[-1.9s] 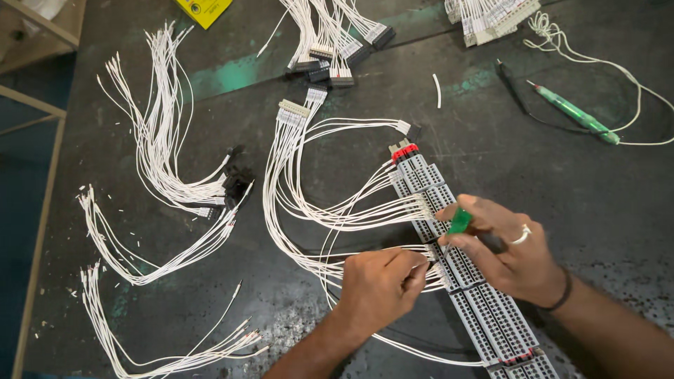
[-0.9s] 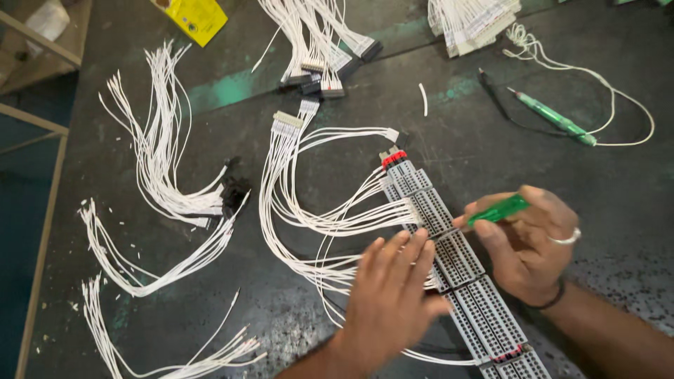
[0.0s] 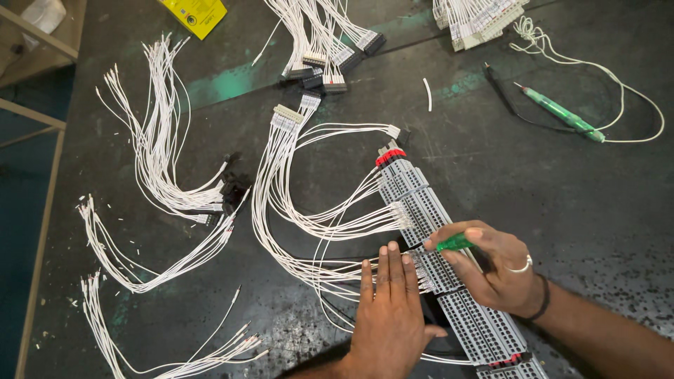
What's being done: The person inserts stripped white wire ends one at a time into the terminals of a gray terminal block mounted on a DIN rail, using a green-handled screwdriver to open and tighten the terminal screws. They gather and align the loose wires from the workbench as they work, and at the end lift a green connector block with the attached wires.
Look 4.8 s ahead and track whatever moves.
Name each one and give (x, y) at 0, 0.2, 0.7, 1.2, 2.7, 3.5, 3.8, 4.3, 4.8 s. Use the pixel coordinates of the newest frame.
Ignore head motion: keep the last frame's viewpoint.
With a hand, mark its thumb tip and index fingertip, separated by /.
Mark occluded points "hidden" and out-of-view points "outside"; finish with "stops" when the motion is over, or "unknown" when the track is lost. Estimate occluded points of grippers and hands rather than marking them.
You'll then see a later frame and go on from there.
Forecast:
green-handled screwdriver: (444, 246) (445, 246) (445, 247) (446, 247) (451, 255) (454, 261) (466, 242) (484, 196) (462, 216)
left hand: (446, 337)/(404, 257) (446, 337)/(403, 257) (448, 338)/(404, 258) (447, 338)/(406, 259) (448, 337)/(408, 258) (448, 335)/(409, 257) (450, 332)/(412, 256) (437, 275)/(391, 202) (391, 216)/(389, 210)
right hand: (450, 257)/(470, 225) (451, 258)/(466, 227) (450, 257)/(467, 226) (449, 258)/(468, 225) (450, 268)/(466, 232) (450, 272)/(459, 238) (458, 255)/(474, 207) (492, 203)/(529, 180) (469, 225)/(499, 208)

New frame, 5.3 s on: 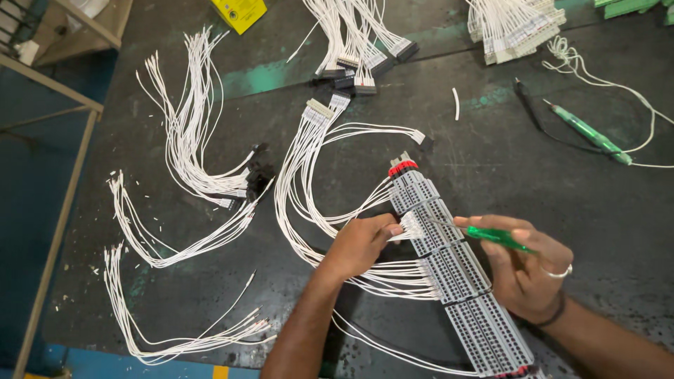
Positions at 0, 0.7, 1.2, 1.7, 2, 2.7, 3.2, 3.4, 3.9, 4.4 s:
green-handled screwdriver: (476, 233) (455, 241) (460, 243) (464, 246) (464, 247) (471, 257) (503, 228) (519, 255) (513, 230) (513, 230)
left hand: (398, 228)/(390, 235) (394, 228)/(384, 238) (397, 227)/(387, 238) (398, 227)/(388, 238) (397, 226)/(388, 239) (398, 226)/(388, 239) (399, 219)/(395, 217) (449, 240)/(441, 234) (457, 249)/(448, 241) (450, 217)/(442, 221)
right hand: (491, 244)/(519, 230) (462, 251)/(475, 241) (467, 257)/(479, 242) (472, 259)/(484, 242) (473, 261)/(485, 245) (481, 268)/(494, 259) (479, 212)/(482, 208) (483, 208)/(494, 206) (560, 56)/(571, 60) outside

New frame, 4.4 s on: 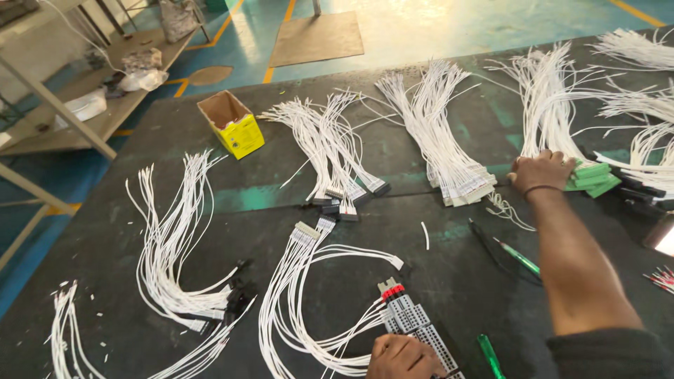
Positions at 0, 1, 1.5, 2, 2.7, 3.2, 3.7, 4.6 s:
white wire harness with green connector: (548, 121) outside (407, 374) outside outside outside outside outside
left hand: (437, 357)/(431, 363) outside (207, 325)/(235, 312) outside (418, 372)/(420, 356) (416, 372)/(410, 354) (422, 378)/(412, 351) outside/(406, 356)
right hand: (501, 173)/(512, 157) outside outside outside/(448, 364) (450, 358)/(433, 333) (446, 359)/(428, 335) (446, 361)/(429, 337) (443, 374)/(422, 349)

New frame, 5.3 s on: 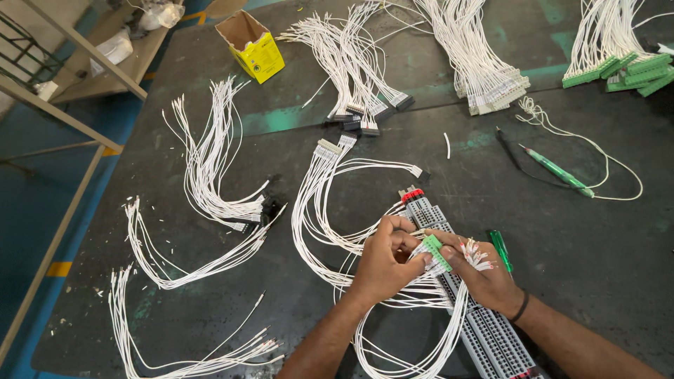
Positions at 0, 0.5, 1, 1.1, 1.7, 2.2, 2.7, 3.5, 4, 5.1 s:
white wire harness with green connector: (390, 372) (389, 372) (390, 371) (389, 371) (389, 372) (391, 372) (386, 318) (301, 287) (295, 285) (300, 267)
left hand: (429, 257)/(412, 229) (425, 257)/(409, 224) (418, 250)/(406, 222) (416, 249)/(405, 219) (427, 263)/(417, 228) (433, 270)/(421, 227) (359, 226)/(346, 203) (449, 288)/(443, 272) (435, 264)/(429, 267) (428, 267)/(430, 263)
right hand: (444, 251)/(429, 233) (443, 253)/(427, 235) (443, 253)/(427, 234) (443, 253)/(427, 234) (443, 253)/(427, 233) (446, 253)/(431, 233) (480, 228)/(461, 202) (485, 281)/(446, 224) (479, 230)/(464, 208) (455, 271)/(456, 261)

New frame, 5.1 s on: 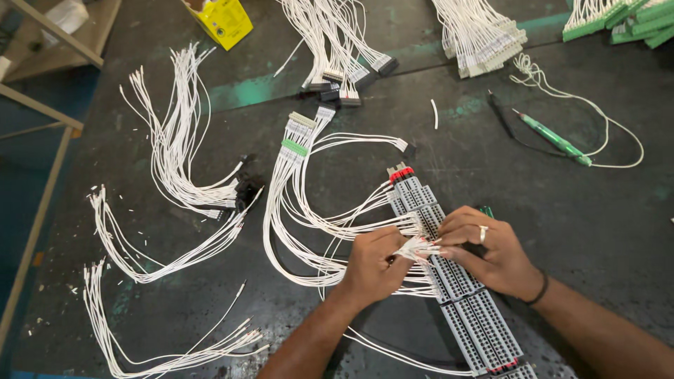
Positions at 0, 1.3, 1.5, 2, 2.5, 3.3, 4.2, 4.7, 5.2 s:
green-handled screwdriver: (489, 214) (463, 238) (456, 244) (446, 267) (452, 209) (454, 234) (445, 245) (433, 289) (497, 226)
white wire harness with green connector: (276, 261) (282, 246) (282, 250) (280, 250) (271, 250) (271, 248) (275, 247) (274, 243) (269, 262)
left hand: (414, 254)/(417, 249) (427, 283)/(426, 271) (427, 287)/(424, 273) (433, 285)/(429, 265) (396, 251)/(409, 242) (410, 266)/(411, 251) (414, 289)/(418, 270) (425, 297)/(431, 275) (428, 288)/(426, 273)
right hand: (444, 255)/(445, 246) (467, 254)/(468, 204) (456, 261)/(452, 216) (447, 267)/(439, 247) (455, 230)/(441, 222) (439, 262)/(439, 251) (441, 260)/(436, 217) (432, 294)/(427, 275) (487, 239)/(508, 210)

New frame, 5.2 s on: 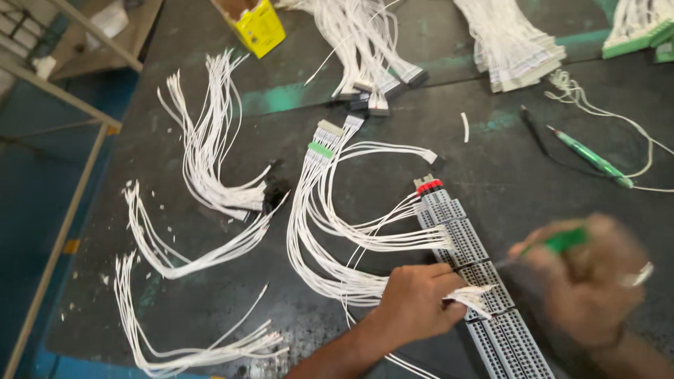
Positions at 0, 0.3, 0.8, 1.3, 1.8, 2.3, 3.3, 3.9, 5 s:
green-handled screwdriver: (542, 247) (493, 238) (488, 261) (495, 256) (495, 256) (504, 220) (465, 239) (478, 260) (484, 253)
white wire harness with green connector: (301, 270) (302, 260) (302, 259) (303, 263) (302, 262) (303, 258) stops
left hand: (463, 306)/(461, 291) (442, 276)/(448, 261) (452, 291)/(455, 277) (446, 282)/(444, 270) (442, 276)/(444, 264) (447, 279)/(442, 270) (449, 277)/(444, 268) (455, 280)/(443, 273) (450, 282)/(451, 273)
right hand: (530, 260)/(556, 232) (495, 257)/(483, 251) (478, 293)/(477, 278) (480, 279)/(482, 271) (475, 278)/(476, 265) (499, 251)/(487, 231) (470, 253)/(464, 219) (469, 273)/(465, 251) (476, 284)/(473, 271)

